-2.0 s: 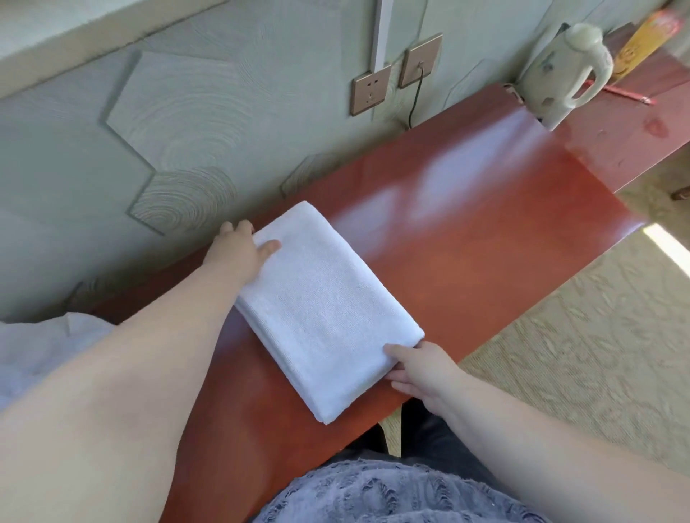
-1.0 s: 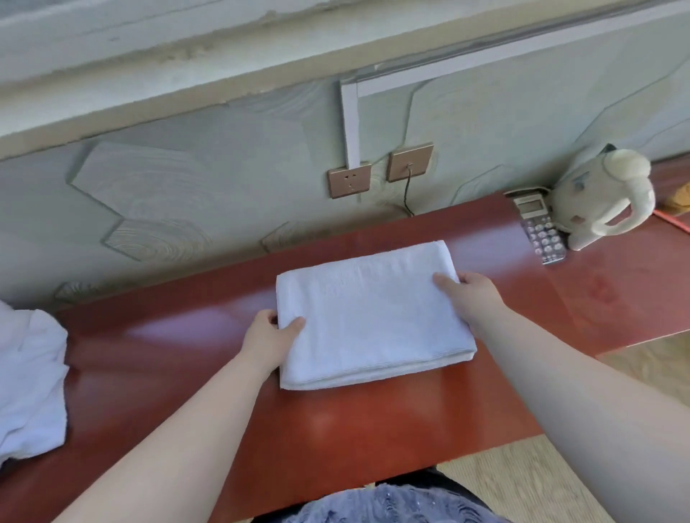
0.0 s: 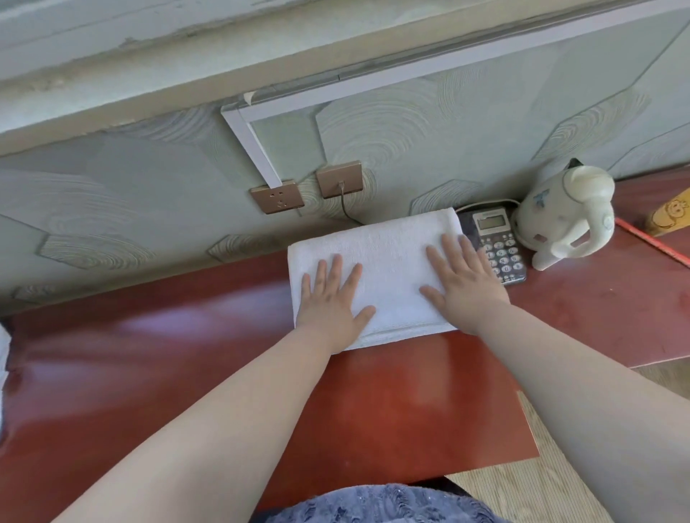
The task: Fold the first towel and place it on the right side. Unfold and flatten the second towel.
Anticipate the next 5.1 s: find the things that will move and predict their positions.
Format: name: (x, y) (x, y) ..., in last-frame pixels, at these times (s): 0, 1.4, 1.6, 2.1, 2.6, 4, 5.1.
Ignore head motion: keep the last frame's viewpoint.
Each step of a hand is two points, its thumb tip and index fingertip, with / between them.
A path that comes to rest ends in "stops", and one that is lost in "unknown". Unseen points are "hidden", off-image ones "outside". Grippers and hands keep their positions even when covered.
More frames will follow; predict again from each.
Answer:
left hand: (370, 302)/(355, 261) outside outside outside outside (115, 380)/(128, 381) (59, 388)/(51, 400)
right hand: (424, 283)/(432, 245) outside outside outside outside (144, 434)/(176, 361) (61, 382)/(62, 394)

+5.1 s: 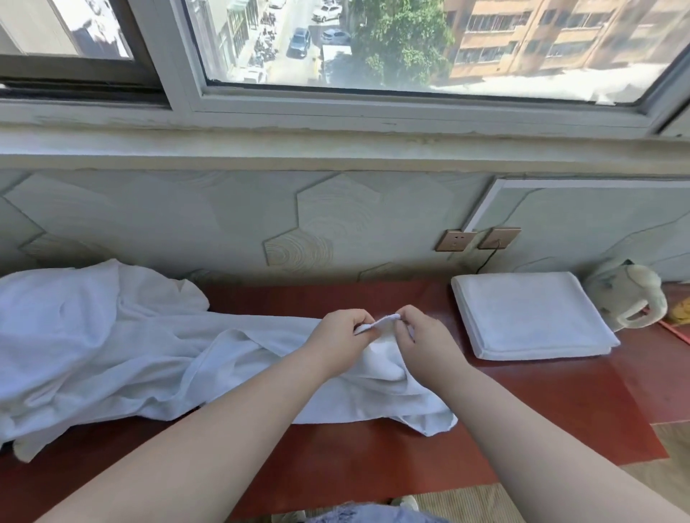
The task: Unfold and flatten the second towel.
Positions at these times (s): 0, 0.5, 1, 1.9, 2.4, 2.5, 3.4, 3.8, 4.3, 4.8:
white towel with frayed edge: (286, 361) (371, 357) (399, 363) (231, 340) (221, 325) (221, 332) (131, 303) (191, 363) (313, 410) (341, 376)
left hand: (377, 331)/(371, 339) (363, 316)/(357, 324) (406, 302)/(407, 307) (157, 335)/(149, 343) (146, 348)/(116, 363) (139, 342)/(113, 360) outside (86, 269)/(107, 300) (277, 280)/(260, 274) (260, 380)/(276, 370)
right hand: (401, 322)/(397, 331) (540, 287)/(530, 291) (421, 315)/(412, 292) (219, 275)/(215, 242) (229, 238)/(238, 243) (228, 253)/(234, 239) (152, 160)/(151, 168) (181, 272)/(152, 226) (295, 265)/(314, 286) (354, 258)/(369, 278)

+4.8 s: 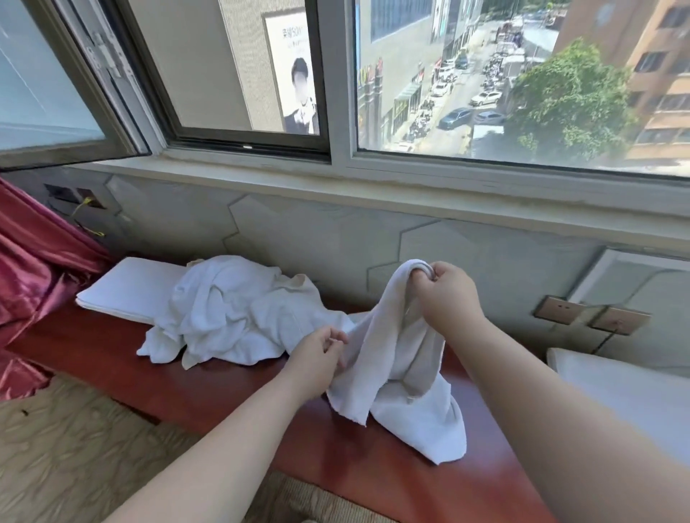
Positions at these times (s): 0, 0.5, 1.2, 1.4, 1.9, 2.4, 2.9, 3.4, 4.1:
white towel with frayed edge: (394, 361) (366, 350) (320, 346) (312, 343) (303, 338) (299, 332) (308, 322) (295, 319) (289, 327)
left hand: (335, 345)/(348, 342) (358, 323)/(351, 322) (337, 287)/(340, 299) (330, 286)/(331, 302) (312, 277)/(304, 303) (303, 264)/(296, 290) (310, 268)/(317, 278) (302, 263)/(305, 273) (293, 282)/(292, 288)
right hand: (424, 272)/(432, 289) (388, 258)/(394, 261) (344, 317)/(333, 310) (334, 307)/(331, 306) (322, 313)/(315, 306) (310, 297)/(309, 296) (324, 283)/(321, 282) (308, 265)/(307, 258) (292, 279)/(298, 283)

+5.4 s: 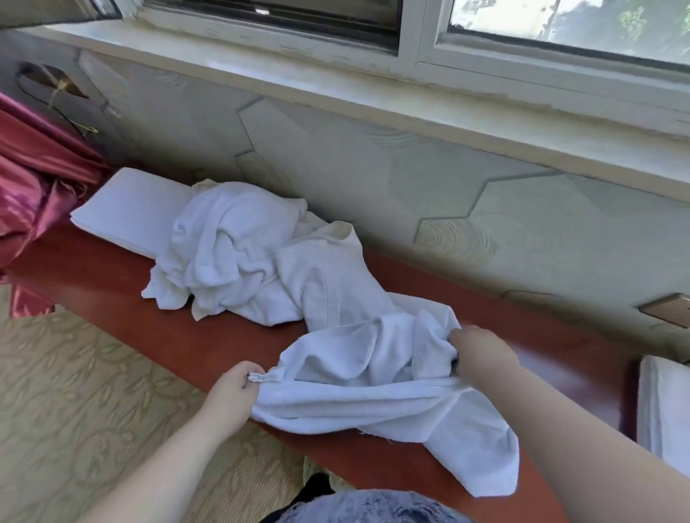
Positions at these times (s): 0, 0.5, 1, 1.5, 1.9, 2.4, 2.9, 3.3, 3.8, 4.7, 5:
white towel with frayed edge: (377, 377) (384, 375) (384, 376) (396, 369) (397, 389) (368, 427) (373, 410) (385, 412) (368, 413) hidden hidden
left hand: (253, 380)/(266, 383) (249, 358)/(248, 361) (268, 401)/(261, 407) (231, 397)/(244, 402) (234, 432)/(240, 435) (203, 402)/(200, 410) (205, 430)/(211, 447) (198, 429)/(205, 424) (129, 270)/(135, 275) unknown
right hand: (462, 361)/(462, 358) (511, 329)/(503, 323) (489, 361)/(479, 353) (521, 292)/(523, 294) (569, 351)/(548, 342) (595, 455)/(578, 438) (530, 439)/(517, 423) (573, 396)/(561, 379) outside unknown

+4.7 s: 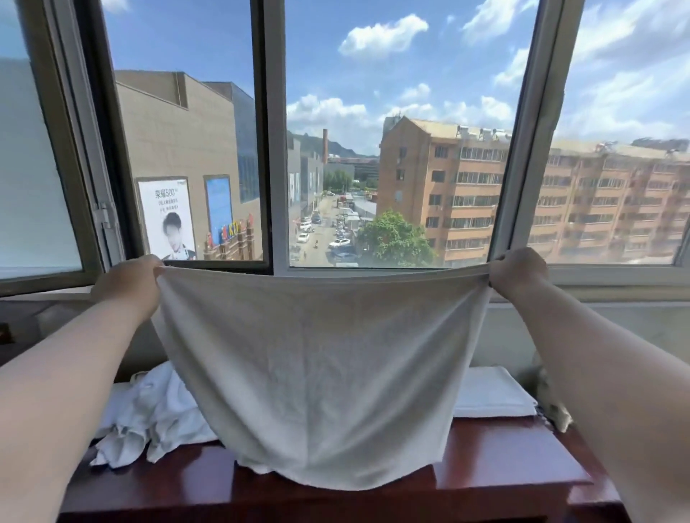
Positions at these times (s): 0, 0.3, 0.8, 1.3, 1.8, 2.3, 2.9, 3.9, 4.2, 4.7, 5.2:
white towel with frayed edge: (321, 372) (344, 432) (396, 504) outside (375, 477) (336, 405) (338, 395) (343, 423) (342, 417) (350, 427) (345, 424)
left hand: (145, 276)/(160, 274) (126, 310)/(149, 304) (117, 297)/(127, 299) (144, 358)/(160, 343) (206, 363)/(208, 352) (222, 325)/(227, 327) (247, 332)/(254, 336) (290, 388)/(278, 372) (298, 404)/(291, 392) (305, 425)/(300, 407) (290, 394)/(284, 380)
right hand: (504, 271)/(498, 284) (577, 302)/(574, 320) (639, 306)/(635, 323) (634, 370)/(626, 371) (565, 362)/(553, 366) (462, 333)/(460, 332) (426, 333)/(429, 332) (388, 384)/(406, 374) (380, 392)/(389, 375) (383, 410)/(393, 398) (354, 392)/(363, 382)

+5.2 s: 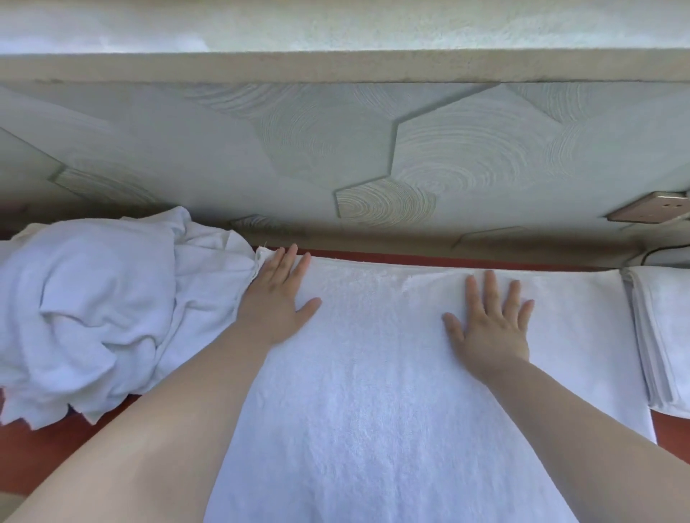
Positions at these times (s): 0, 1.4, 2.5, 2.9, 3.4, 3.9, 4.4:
white towel with frayed edge: (420, 394) (372, 388) (402, 395) (416, 399) (418, 405) (421, 397) (426, 402)
left hand: (314, 296)/(303, 255) (261, 264)/(252, 263) (233, 251)/(238, 253) (331, 323)/(327, 285) (336, 284)/(321, 247) (462, 335)/(452, 290) (460, 335)/(451, 288)
right hand: (449, 312)/(470, 279) (297, 316)/(292, 278) (324, 323)/(331, 282) (327, 305)/(333, 265) (421, 287)/(431, 250) (527, 307)/(542, 272) (549, 294)/(572, 265)

